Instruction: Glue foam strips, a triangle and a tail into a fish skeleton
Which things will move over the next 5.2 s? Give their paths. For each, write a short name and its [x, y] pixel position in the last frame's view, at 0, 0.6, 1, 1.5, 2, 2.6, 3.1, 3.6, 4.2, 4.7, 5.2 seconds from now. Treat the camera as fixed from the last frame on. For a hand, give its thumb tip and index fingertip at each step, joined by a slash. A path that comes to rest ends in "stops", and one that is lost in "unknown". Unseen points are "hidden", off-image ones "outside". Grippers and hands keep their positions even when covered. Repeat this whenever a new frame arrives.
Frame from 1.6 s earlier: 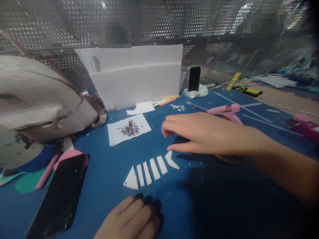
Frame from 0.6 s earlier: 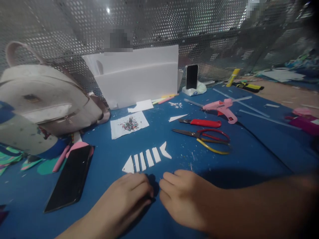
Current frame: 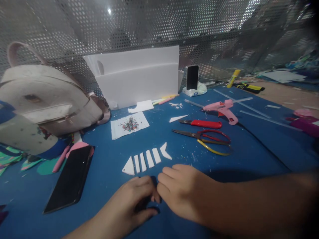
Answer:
left hand: [156, 210]/[158, 205] [154, 194]/[158, 200] [142, 179]/[149, 181] [135, 163]/[140, 166] [135, 159]/[139, 158] [131, 157]/[133, 157] [127, 158]/[128, 162] [121, 163]/[126, 166] [122, 167]/[129, 166] [119, 166]/[129, 163] [118, 164]/[127, 162]
right hand: [164, 190]/[168, 199] [166, 195]/[166, 194] [160, 178]/[150, 174] [146, 156]/[144, 159] [141, 157]/[141, 160] [153, 143]/[154, 148] [157, 147]/[159, 148] [158, 146]/[158, 149] [161, 148]/[163, 151] [160, 150]/[161, 152] [187, 135]/[192, 138]

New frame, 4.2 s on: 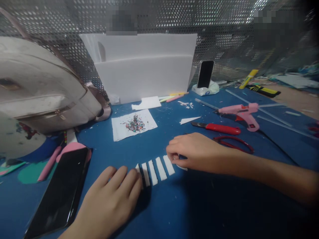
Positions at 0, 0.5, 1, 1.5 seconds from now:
left hand: [130, 183]/[137, 179] [126, 181]/[137, 174] [125, 178]/[135, 174] [127, 177]/[133, 177]
right hand: [177, 158]/[181, 162] [177, 161]/[179, 163] [214, 146]/[217, 148] [262, 122]/[257, 115]

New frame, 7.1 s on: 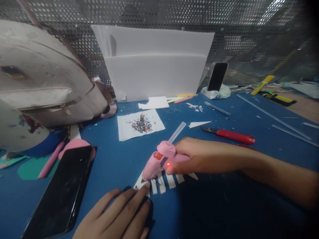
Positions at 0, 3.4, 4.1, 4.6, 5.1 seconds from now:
right hand: [167, 171]/[179, 173] [167, 166]/[179, 172] [167, 167]/[175, 172] [167, 170]/[176, 174] [166, 172]/[173, 177]

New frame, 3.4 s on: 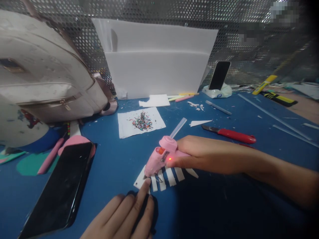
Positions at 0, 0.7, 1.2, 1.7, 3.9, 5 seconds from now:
right hand: [169, 163]/[180, 170] [168, 164]/[176, 169] [169, 167]/[177, 172] [168, 169]/[174, 174] [168, 169]/[180, 175] [171, 162]/[165, 166]

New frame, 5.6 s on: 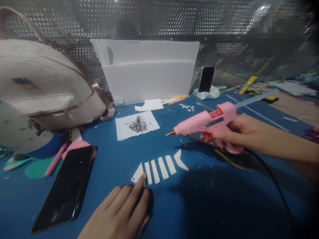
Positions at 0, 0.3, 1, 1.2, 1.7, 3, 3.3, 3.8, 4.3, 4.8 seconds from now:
pink hot glue gun: [209, 122] [196, 125] [161, 134] [166, 129] [176, 130] [213, 124] [218, 129] [224, 136] [222, 138] [221, 140]
left hand: [144, 209]/[148, 191] [145, 210]/[149, 193] [143, 209]/[148, 192] [144, 208]/[148, 192] [147, 219]/[150, 203] [141, 151]/[139, 151] [137, 149]/[135, 150] [130, 144]/[133, 141] [127, 154]/[133, 140] [125, 155]/[137, 144]

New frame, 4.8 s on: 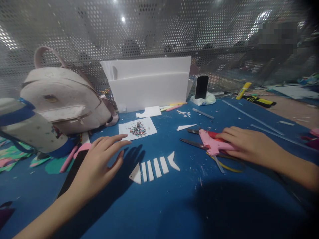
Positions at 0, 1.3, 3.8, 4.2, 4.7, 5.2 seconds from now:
pink hot glue gun: [212, 143] [203, 136] stops
left hand: [123, 153]/[133, 145] [118, 149]/[130, 138] unknown
right hand: [222, 148]/[215, 140] [220, 148]/[219, 147] [154, 150]/[154, 154] [154, 149]/[155, 153] [157, 150]/[158, 154] unknown

